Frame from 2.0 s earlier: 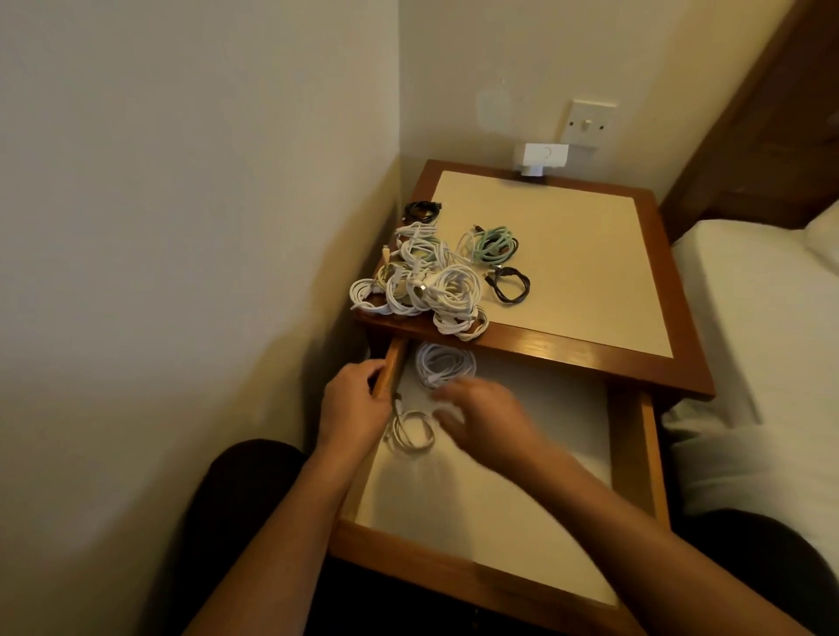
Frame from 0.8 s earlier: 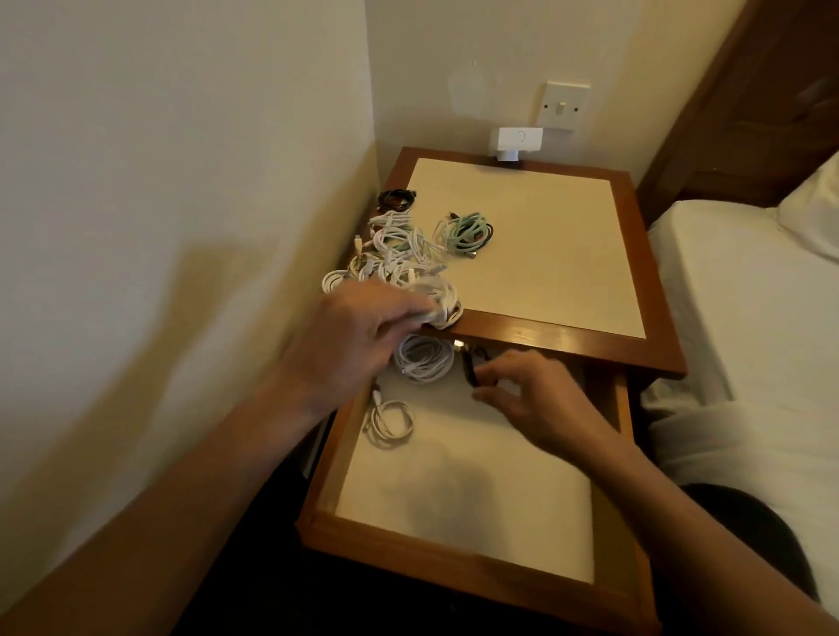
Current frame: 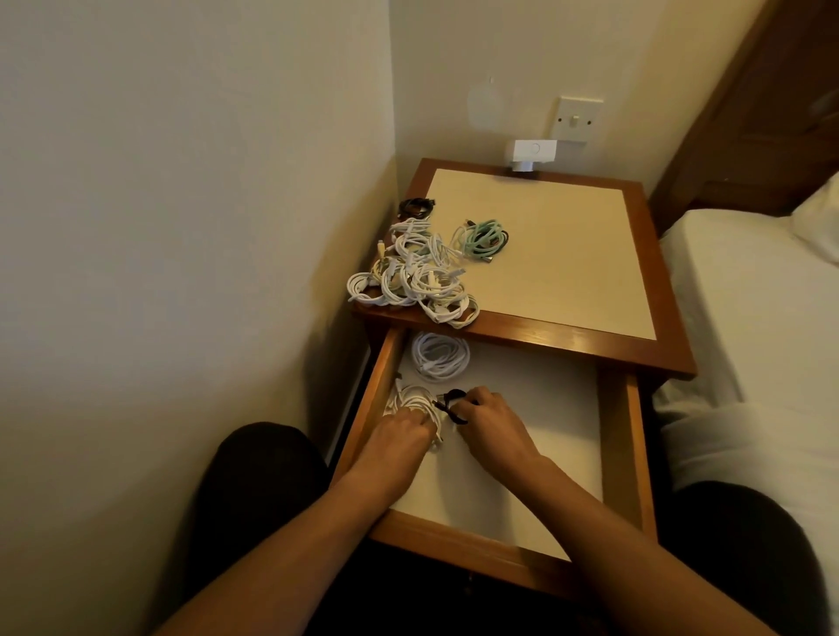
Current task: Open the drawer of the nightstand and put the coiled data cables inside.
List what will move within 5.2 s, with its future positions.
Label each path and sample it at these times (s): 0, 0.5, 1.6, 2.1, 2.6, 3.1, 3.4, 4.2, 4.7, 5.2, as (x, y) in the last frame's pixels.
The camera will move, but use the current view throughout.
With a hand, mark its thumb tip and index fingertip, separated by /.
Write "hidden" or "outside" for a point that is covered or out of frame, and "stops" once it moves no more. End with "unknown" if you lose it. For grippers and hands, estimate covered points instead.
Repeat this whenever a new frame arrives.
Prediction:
white coiled cable: (419, 417) (428, 422) (418, 443) stops
off-white coiled cable: (430, 279) (430, 279) (436, 280) (489, 237) (484, 359) (443, 451) (423, 486) (428, 495) stops
white coiled cable: hidden hidden (409, 272) (411, 264) (419, 401) (390, 469) stops
white coiled cable: (452, 308) (452, 308) (452, 308) (452, 308) (452, 308) (452, 308) (452, 308) (452, 308) (454, 301) (468, 391)
white coiled cable: (399, 285) (399, 285) (399, 285) (399, 285) (399, 285) (399, 285) (399, 285) (399, 285) (404, 277) (415, 367)
left hand: (416, 434)/(430, 421) (425, 441)/(437, 434) (401, 300)/(410, 275) (418, 276)/(415, 265) (414, 420)/(417, 409) (381, 454)/(384, 457) (379, 413)/(396, 415) (380, 347)/(388, 338) (404, 297)/(413, 295) (405, 404)/(423, 395)
right hand: (461, 423)/(451, 409) (464, 418)/(459, 409) (445, 293)/(450, 291) (494, 248)/(494, 240) (496, 385)/(489, 375) (457, 473)/(450, 464) (428, 511)/(423, 502) (416, 387)/(411, 377) (460, 322)/(461, 304) (466, 414)/(466, 404)

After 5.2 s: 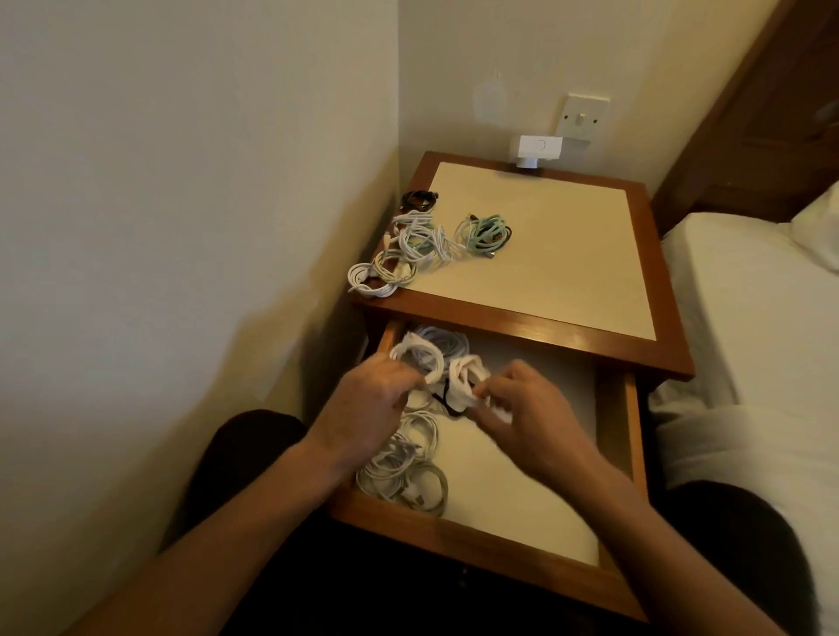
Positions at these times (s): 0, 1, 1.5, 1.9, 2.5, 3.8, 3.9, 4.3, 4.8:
white coiled cable: (469, 384) (439, 444) (450, 453) stops
white coiled cable: (417, 358) (418, 420) (418, 420) (418, 420) (418, 420) (418, 420) (418, 420) (418, 420) hidden
mint green coiled cable: (486, 235) (486, 235) (476, 232) (500, 220) (515, 267) (451, 396) stops
black coiled USB cable: (498, 239) (498, 239) (498, 239) (496, 234) (518, 305) (493, 318) (448, 344) (448, 387) (454, 388)
pale yellow coiled cable: (393, 266) (393, 266) (396, 252) (404, 248) (420, 334) (398, 411) (398, 411) (398, 411) hidden
white coiled cable: (368, 279) (368, 279) (368, 279) (368, 279) (368, 279) (374, 279) (372, 280) (364, 295) (419, 414)
left hand: (405, 395)/(424, 387) (379, 347)/(392, 343) (406, 274)/(409, 266) (404, 255)/(413, 247) (415, 362)/(423, 338) (377, 293)/(377, 273) (372, 294)/(374, 285) (355, 309)/(362, 299) (413, 422)/(427, 419)
right hand: (467, 407)/(467, 397) (417, 429)/(415, 417) (493, 242)/(484, 216) (509, 230)/(514, 237) (511, 281)/(505, 294) (505, 325)/(500, 319) (470, 353)/(464, 343) (459, 402)/(448, 386) (455, 324)/(443, 307)

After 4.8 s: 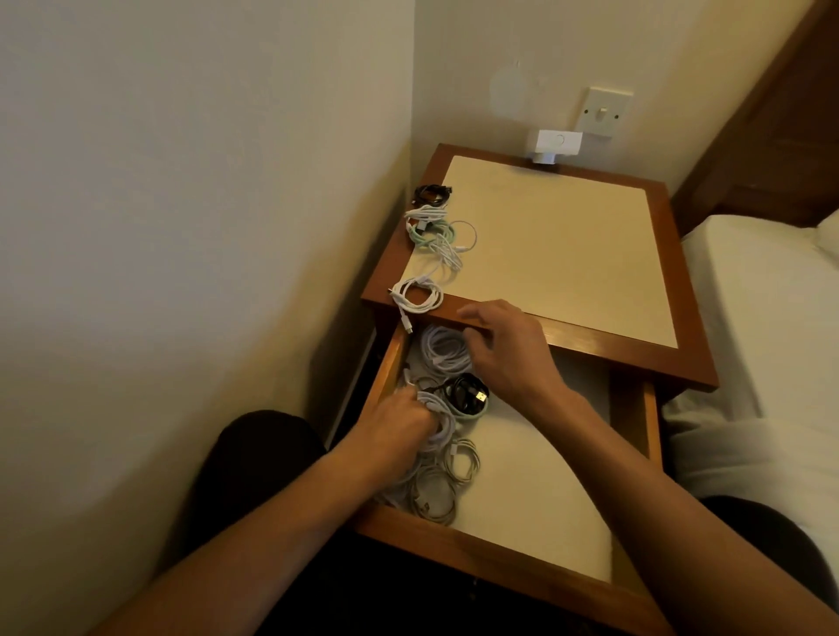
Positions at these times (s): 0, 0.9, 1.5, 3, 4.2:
white coiled cable: (430, 420) (402, 466) (408, 469) stops
white coiled cable: (417, 295) (446, 464) (449, 489) stops
long white coiled cable: (446, 247) (446, 247) (407, 369) (447, 353) (468, 374)
left hand: (424, 428)/(438, 424) (392, 466)/(394, 467) (396, 359)/(409, 354) (450, 342)/(445, 328) (464, 380)/(461, 365)
right hand: (471, 327)/(459, 309) (453, 507)/(446, 492) (407, 376)/(414, 373) (504, 346)/(516, 323) (497, 359)/(490, 358)

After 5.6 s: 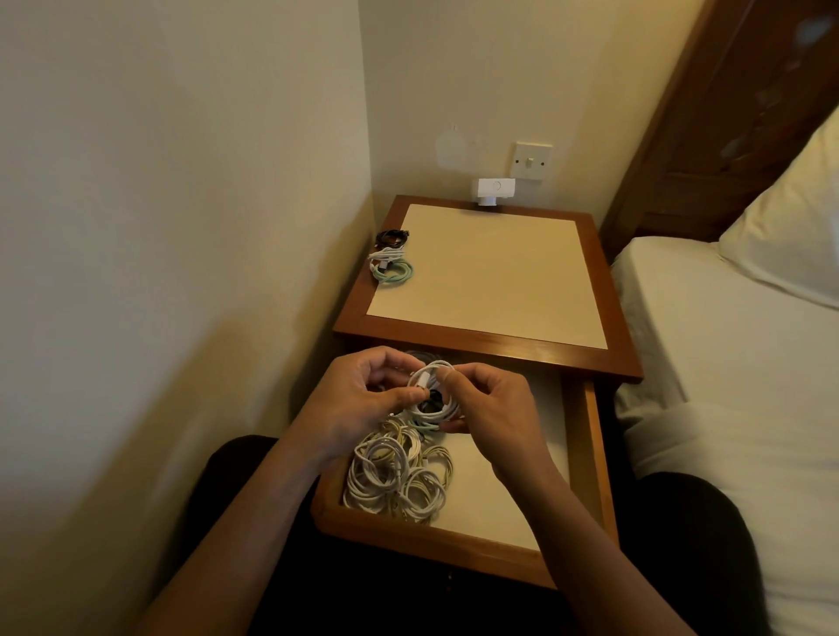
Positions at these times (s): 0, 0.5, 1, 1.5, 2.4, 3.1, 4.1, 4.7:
long white coiled cable: (434, 392) (424, 390) (405, 379) (407, 387) (430, 367) (409, 376) (403, 379) (424, 384)
left hand: (425, 393)/(424, 367) (411, 383)/(414, 377) (388, 366)/(401, 357) (390, 366)/(412, 346) (358, 359)/(369, 354) (397, 358)/(414, 360) (390, 372)/(404, 368) (373, 346)/(401, 366)
right hand: (442, 367)/(436, 376) (433, 369)/(425, 377) (448, 377)/(448, 357) (414, 386)/(422, 378) (445, 381)/(440, 362) (424, 377)/(419, 356) (423, 385)/(426, 372) (434, 380)/(437, 369)

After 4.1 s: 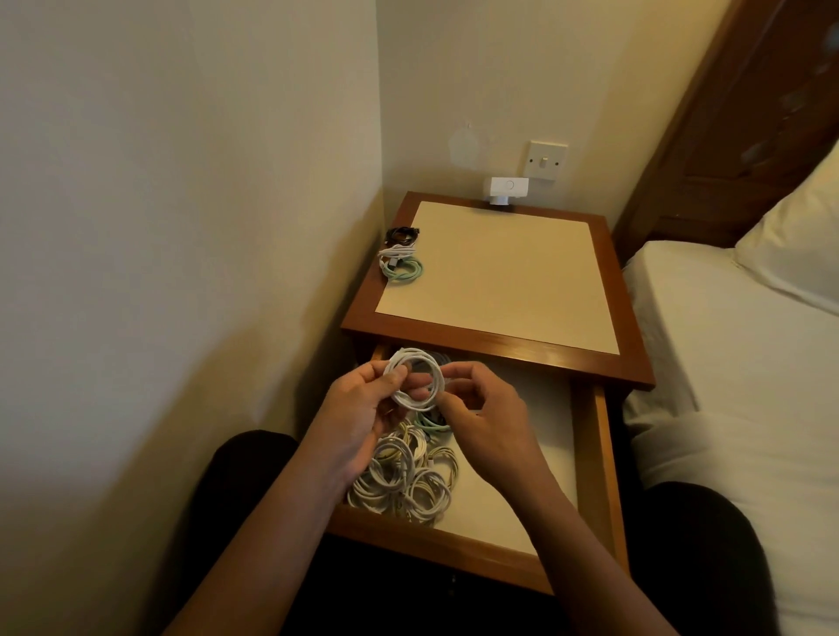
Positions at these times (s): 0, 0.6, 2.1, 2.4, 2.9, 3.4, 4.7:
long white coiled cable: (413, 379) (435, 385) (432, 380) (442, 397) (432, 396) (442, 401) (429, 485)
left hand: (400, 372)/(414, 368) (384, 345)/(412, 366) (415, 369)/(424, 361) (430, 388)/(430, 377) (422, 377)/(424, 370) (429, 403)/(431, 382) (407, 425)/(413, 412)
right hand: (433, 386)/(436, 373) (445, 381)/(448, 370) (450, 377)/(445, 359) (453, 366)/(451, 370) (442, 398)/(442, 389) (458, 395)/(449, 382) (442, 469)/(439, 459)

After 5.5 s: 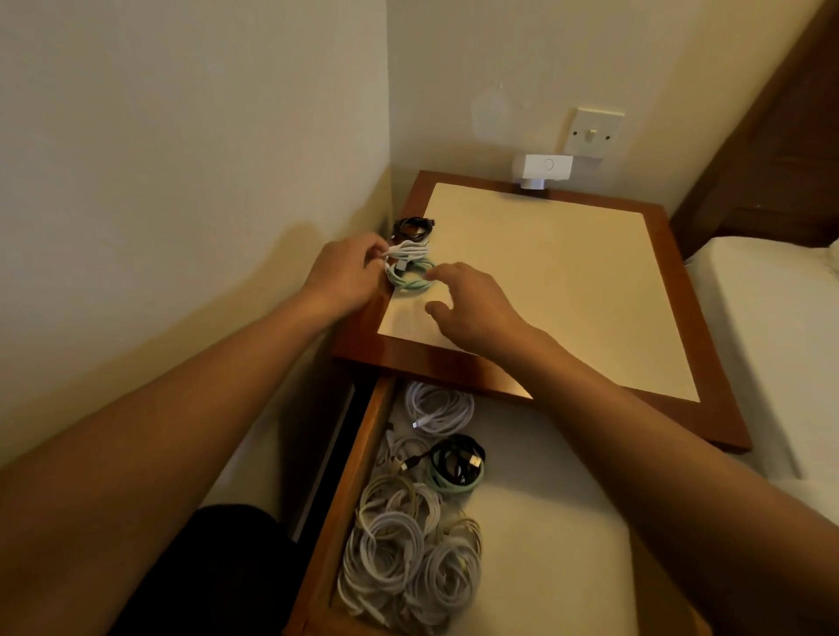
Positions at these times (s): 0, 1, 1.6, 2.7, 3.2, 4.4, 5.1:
wooden nightstand drawer: (505, 531) (505, 531) (505, 531) (505, 531) (505, 531) (521, 520) (528, 495)
small white coiled cable: (405, 252) (409, 454) (405, 494) (403, 463) stops
mint green coiled cable: (413, 274) (462, 483) (454, 515) (452, 501) stops
black and red coiled cable: (413, 229) (413, 229) (413, 229) (404, 233) (407, 439) (434, 411) hidden
left hand: (378, 259)/(387, 249) (388, 462)/(403, 435) (393, 515)/(398, 484) (397, 347)/(386, 312) (396, 354)/(389, 322) (372, 455)/(371, 424) (405, 551)/(347, 527)
right hand: (428, 304)/(425, 274) (471, 514)/(455, 498) (466, 549)/(433, 531) (415, 240)/(414, 232) (413, 444)/(409, 439) outside/(513, 627) (525, 631)/(531, 602)

